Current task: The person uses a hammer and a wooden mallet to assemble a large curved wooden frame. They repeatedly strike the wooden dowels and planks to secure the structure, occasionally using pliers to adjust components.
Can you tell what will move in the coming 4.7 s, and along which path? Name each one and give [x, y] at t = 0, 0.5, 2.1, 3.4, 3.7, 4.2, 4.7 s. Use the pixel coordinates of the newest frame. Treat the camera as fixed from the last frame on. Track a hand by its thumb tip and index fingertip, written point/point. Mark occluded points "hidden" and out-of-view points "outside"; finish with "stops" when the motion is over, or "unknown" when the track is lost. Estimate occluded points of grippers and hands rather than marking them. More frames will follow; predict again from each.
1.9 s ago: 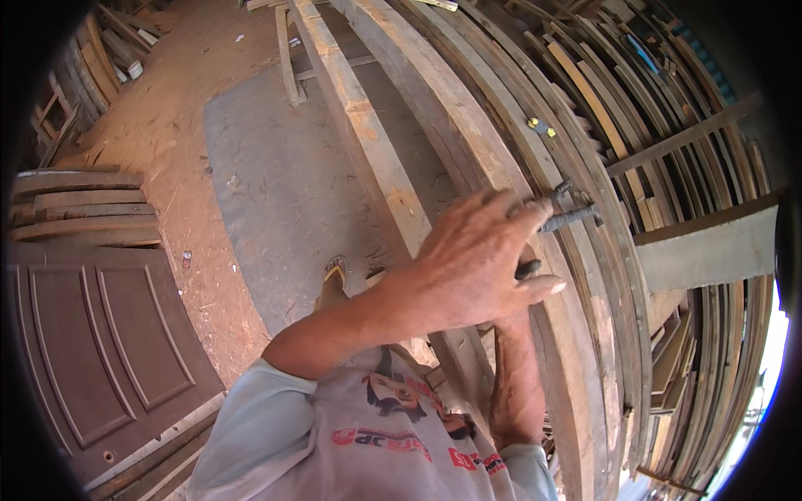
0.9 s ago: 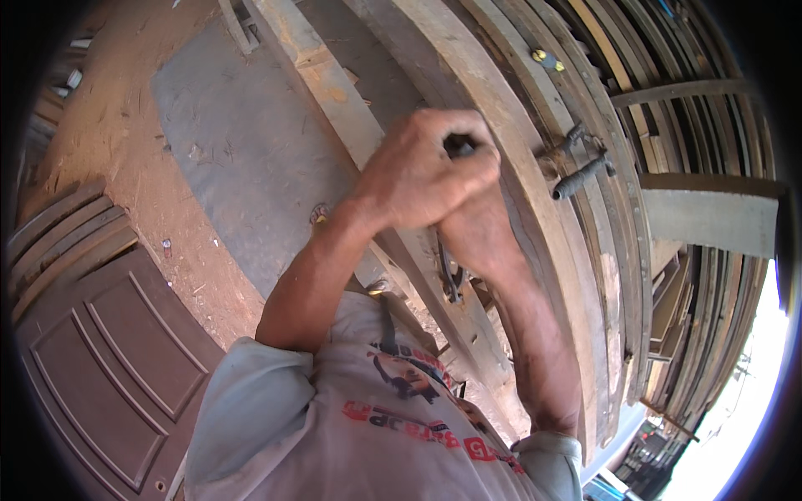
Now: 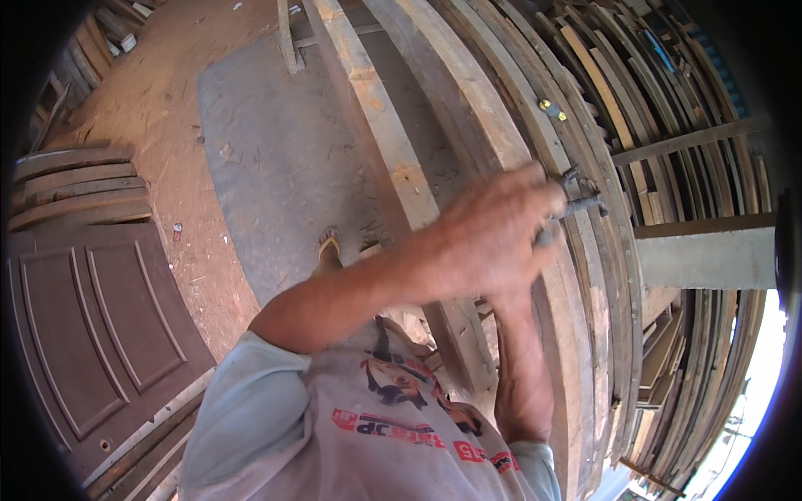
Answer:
black metal pincers: [544, 235] [442, 221] [446, 154] outside outside [395, 11] [537, 65]
left hand: [552, 258]/[544, 223] [458, 127]/[439, 122] [279, 174]/[280, 149] [292, 35]/[306, 19] [285, 20]/[298, 8] [294, 20]/[305, 11] [311, 10]/[316, 9]
right hand: [483, 217]/[493, 201] [418, 153]/[415, 169] [494, 112]/[471, 115] outside outside outside [509, 55]/[528, 53]

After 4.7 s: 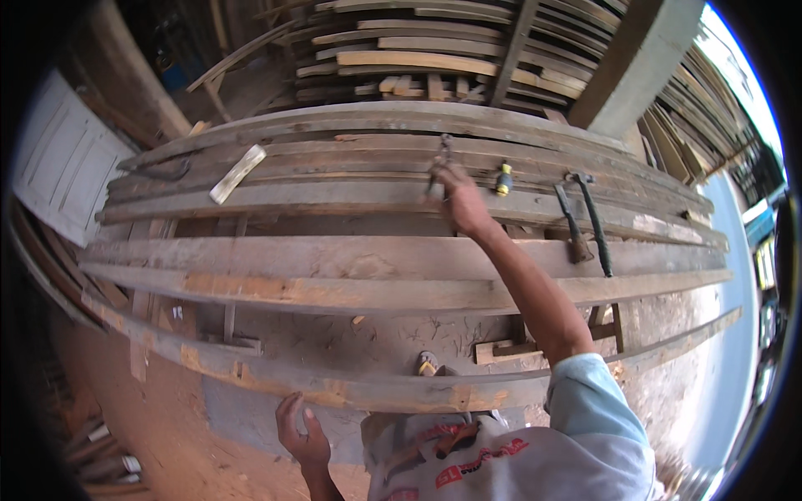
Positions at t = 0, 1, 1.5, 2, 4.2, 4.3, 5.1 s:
chisel with thick wooden handle: [573, 229] [522, 267] [507, 345] [308, 342] [372, 384] [373, 384] [380, 372]
claw hammer with black handle: [595, 223] [595, 223] [599, 213] [637, 278] [471, 442] [471, 442] outside
left hand: [308, 410]/[299, 399] [510, 302]/[533, 264] [487, 354]/[493, 316] [338, 354]/[337, 358] [395, 410]/[391, 385] [395, 410]/[390, 385] [402, 399]/[403, 365]
right hand: [428, 195]/[433, 170] [540, 300]/[542, 277] [593, 227]/[599, 224] [628, 273]/[617, 258] [441, 466]/[451, 456] [440, 466]/[450, 456] outside/[576, 500]

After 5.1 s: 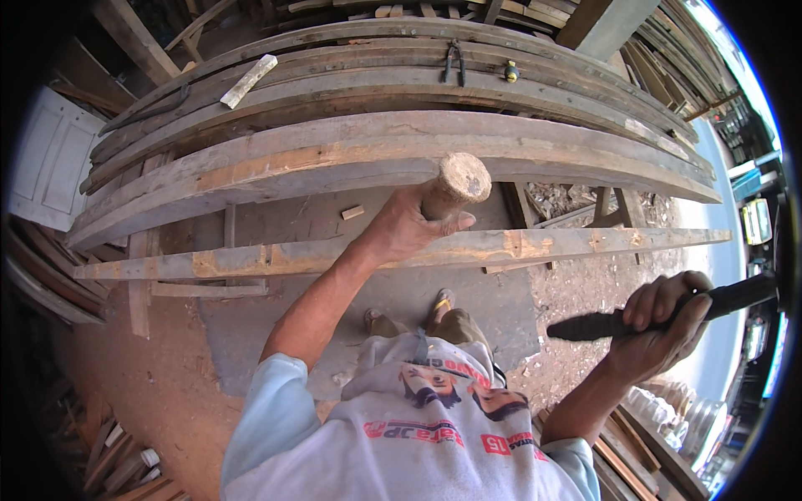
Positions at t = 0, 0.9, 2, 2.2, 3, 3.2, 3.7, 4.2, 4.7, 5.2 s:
chisel with thick wooden handle: [446, 195] [455, 199] [451, 202] [458, 199] [457, 199] [472, 189] [498, 182] [324, 207] [328, 196] [325, 188]
claw hammer with black handle: [683, 309] [524, 252] [530, 244] [680, 243] [530, 235] [539, 210] [526, 218] [525, 215] [516, 213] [515, 218]
left hand: [470, 226]/[463, 197] [480, 229]/[466, 198] [479, 227]/[464, 202] [479, 226]/[464, 201] [474, 232]/[458, 205] [503, 211]/[483, 179] [517, 194]/[499, 174] [355, 199]/[354, 181] [351, 172]/[343, 177] [349, 167]/[338, 171]
right hand: [693, 294]/[677, 267] [534, 277]/[539, 272] [547, 259]/[551, 260] [680, 214]/[663, 224] [519, 250]/[533, 255] [524, 213]/[531, 218] [512, 211]/[517, 215] [515, 210]/[519, 213] [506, 221]/[511, 221] [504, 222]/[510, 221]

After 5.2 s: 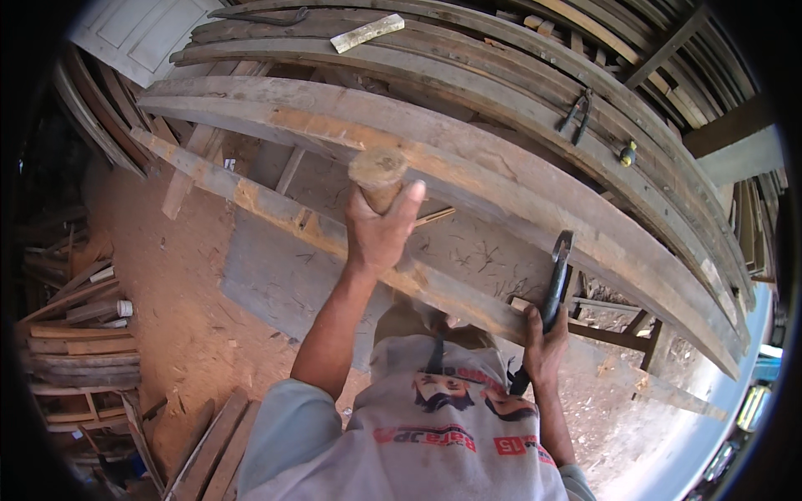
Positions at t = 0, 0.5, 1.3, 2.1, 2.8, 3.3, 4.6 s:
chisel with thick wooden handle: [381, 194] [388, 200] [418, 203] [427, 188] [428, 183] [365, 194] [451, 359]
claw hammer with black handle: [548, 307] [623, 181] [523, 188] [679, 64] [522, 209] [693, 379] [574, 417]
left hand: [413, 186]/[402, 182] [424, 191]/[408, 183] [447, 199]/[425, 175] [452, 191]/[434, 167] [456, 182]/[437, 162] [370, 148]/[374, 155] [467, 399]/[490, 386]
right hand: [535, 307]/[542, 306] [565, 236]/[581, 190] [520, 223]/[545, 196] outside/[624, 11] [517, 226]/[537, 216] outside/[648, 376] [559, 420]/[573, 388]

